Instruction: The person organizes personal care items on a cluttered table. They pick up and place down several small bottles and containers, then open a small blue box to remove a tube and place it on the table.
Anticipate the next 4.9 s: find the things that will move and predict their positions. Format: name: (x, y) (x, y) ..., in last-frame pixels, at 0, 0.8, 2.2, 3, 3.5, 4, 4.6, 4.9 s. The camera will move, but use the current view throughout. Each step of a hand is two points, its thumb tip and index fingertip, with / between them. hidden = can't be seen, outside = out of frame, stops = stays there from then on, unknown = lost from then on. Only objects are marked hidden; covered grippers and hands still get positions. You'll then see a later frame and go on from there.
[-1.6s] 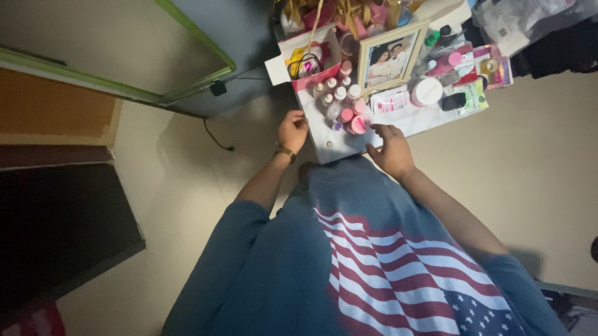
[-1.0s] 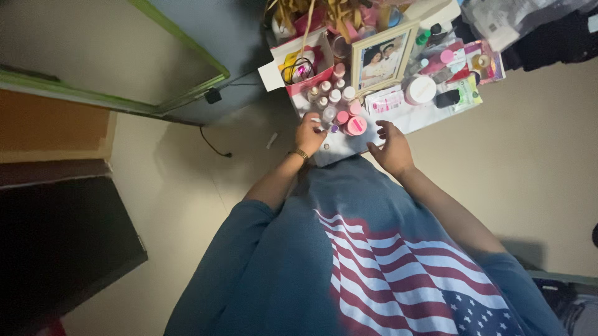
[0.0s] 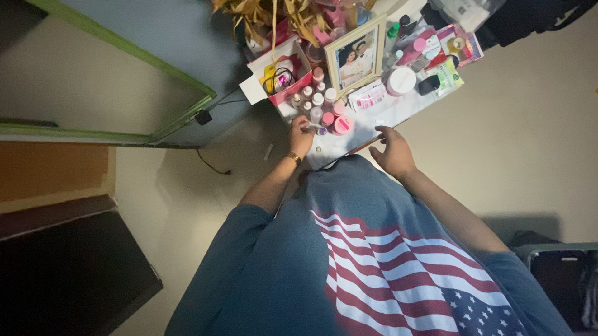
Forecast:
green and white plastic packet: (442, 78) (442, 78) (442, 78) (442, 78) (442, 78) (442, 78) (442, 78) (456, 60)
left hand: (315, 125)/(306, 111) (311, 129)/(306, 119) (294, 127)/(292, 120) (290, 137)/(288, 132) (301, 158)/(298, 153) (309, 157)/(307, 154) (321, 148)/(317, 149) (325, 149)/(319, 156)
right hand: (371, 149)/(378, 128) (373, 149)/(380, 129) (361, 145)/(367, 128) (365, 141)/(368, 128) (376, 142)/(375, 129) (466, 102)/(478, 96) (464, 66)/(481, 65) (456, 67)/(469, 63)

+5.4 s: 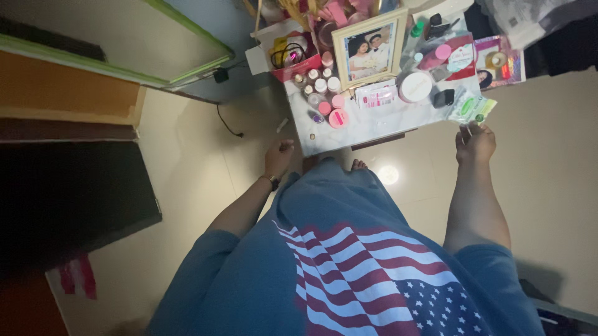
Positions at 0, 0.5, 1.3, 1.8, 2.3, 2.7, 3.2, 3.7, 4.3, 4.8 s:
green and white plastic packet: (472, 108) (483, 133) (383, 141) (375, 140) (366, 150) (348, 150) (344, 150) (344, 154) (330, 148) (276, 59)
left hand: (292, 146)/(291, 142) (289, 148)/(289, 144) (286, 150)/(286, 145) (287, 151)/(287, 147) (319, 153)/(322, 144) (333, 144)/(335, 139) (333, 141)/(333, 137) (332, 151)/(333, 148) (318, 144)/(319, 140) (264, 59)/(264, 52)
right hand: (474, 121)/(476, 121) (480, 151)/(474, 147) (380, 156)/(392, 151) (379, 153)/(377, 153) (369, 159)/(365, 157) (356, 159)/(353, 153) (356, 159)/(357, 155) (348, 156)/(354, 144) (343, 156)/(349, 143) (354, 155)/(359, 146)

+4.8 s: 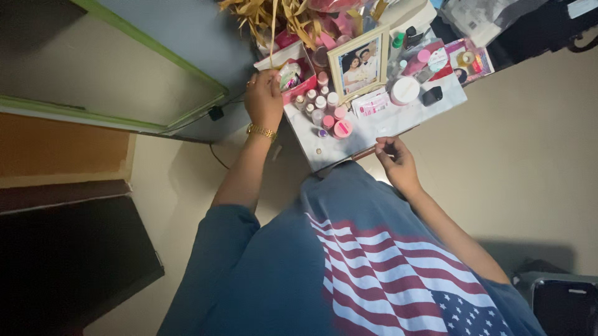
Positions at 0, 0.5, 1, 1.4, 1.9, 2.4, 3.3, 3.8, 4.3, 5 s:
small roll of yellowish tape: (466, 58) (466, 58) (466, 58) (466, 58) (466, 58) (466, 58) (466, 58) (469, 47) (488, 45) outside
left hand: (277, 80)/(275, 74) (288, 74)/(289, 68) (288, 83)/(286, 74) (284, 103)/(283, 92) (291, 115)/(291, 104) (304, 115)/(306, 108) (406, 80)/(409, 75) (406, 90)/(406, 83) (473, 54)/(475, 49) (571, 4)/outside
right hand: (377, 150)/(378, 142) (380, 155)/(380, 149) (377, 153)/(377, 148) (377, 153)/(377, 148) (380, 152)/(378, 148) (394, 144)/(393, 144) (486, 48)/(492, 41) (481, 45)/(486, 38) (508, 39)/(516, 34) outside

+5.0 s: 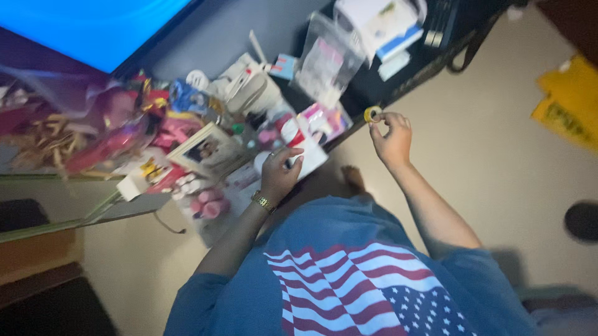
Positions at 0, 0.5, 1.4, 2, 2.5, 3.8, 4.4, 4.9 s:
small roll of yellowish tape: (373, 115) (393, 63) (373, 64) stops
clear zip bag with white and pink label: (328, 61) (328, 61) (322, 83) (316, 100) (344, 105) (354, 110) (323, 103) (333, 105)
small blue cardboard box: (284, 66) (284, 66) (284, 66) (284, 66) (284, 66) (313, 93) (310, 136) (308, 149)
left hand: (301, 161)/(300, 154) (351, 114)/(344, 93) (364, 101)/(361, 70) (339, 119)/(323, 113) (339, 139)/(332, 117) (316, 95)/(313, 89) (303, 152)/(303, 155) (300, 168)/(298, 173)
right hand: (372, 127)/(377, 122) (396, 73)/(401, 65) (389, 81)/(393, 66) (373, 112)/(371, 100) (346, 114)/(350, 95) (364, 111)/(365, 97) (338, 113)/(334, 99) (347, 122)/(348, 109)

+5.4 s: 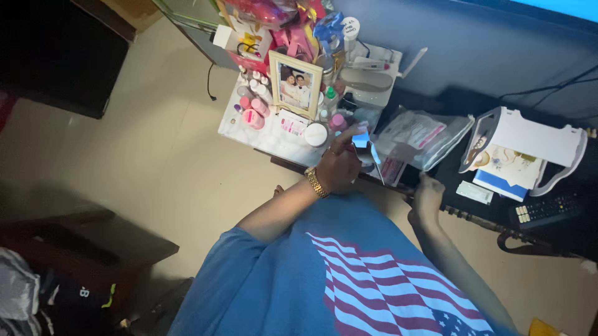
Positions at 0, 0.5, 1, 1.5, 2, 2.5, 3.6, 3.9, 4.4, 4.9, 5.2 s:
clear zip bag with white and pink label: (422, 139) (422, 120) stops
small blue cardboard box: (366, 149) (375, 166) (360, 162) (345, 155) (342, 163) (344, 166) (351, 161) (353, 162) (355, 161) (357, 169) (357, 172)
left hand: (357, 158)/(353, 165) (370, 176)/(369, 163) (353, 177)/(359, 163) (333, 167)/(344, 162) (328, 165)/(324, 161) (332, 171)/(329, 163) (328, 168)/(331, 164) (328, 175)/(334, 170) (327, 157)/(327, 154) (328, 175)/(324, 171) (327, 180)/(324, 176)
right hand: (422, 172)/(419, 178) (382, 171)/(387, 167) (374, 163)/(372, 171) (348, 158)/(350, 160) (341, 171)/(345, 157) (356, 167)/(358, 164) (370, 163)/(372, 161) (374, 164)/(374, 159) (377, 168)/(377, 164) (381, 173)/(380, 170) (380, 174)/(379, 171)

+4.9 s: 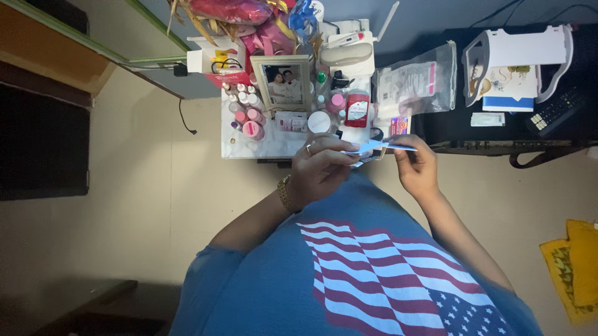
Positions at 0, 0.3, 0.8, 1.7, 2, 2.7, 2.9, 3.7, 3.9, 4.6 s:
small blue cardboard box: (374, 149) (375, 152) (372, 150) (351, 146) (316, 152) (260, 181) (258, 183) (284, 166) (286, 168) (298, 168)
left hand: (352, 164)/(349, 160) (353, 168)/(350, 165) (350, 164)/(350, 162) (334, 163)/(340, 153) (298, 167)/(294, 155) (248, 191)/(249, 177) (248, 191)/(248, 179) (266, 183)/(265, 165) (265, 174)/(268, 161) (280, 167)/(287, 156)
right hand: (394, 146)/(392, 144) (394, 148)/(392, 145) (392, 146)/(391, 143) (366, 143)/(362, 138) (333, 146)/(332, 139) (277, 173)/(272, 167) (275, 175)/(269, 170) (294, 162)/(290, 159) (296, 166)/(290, 160) (309, 166)/(304, 162)

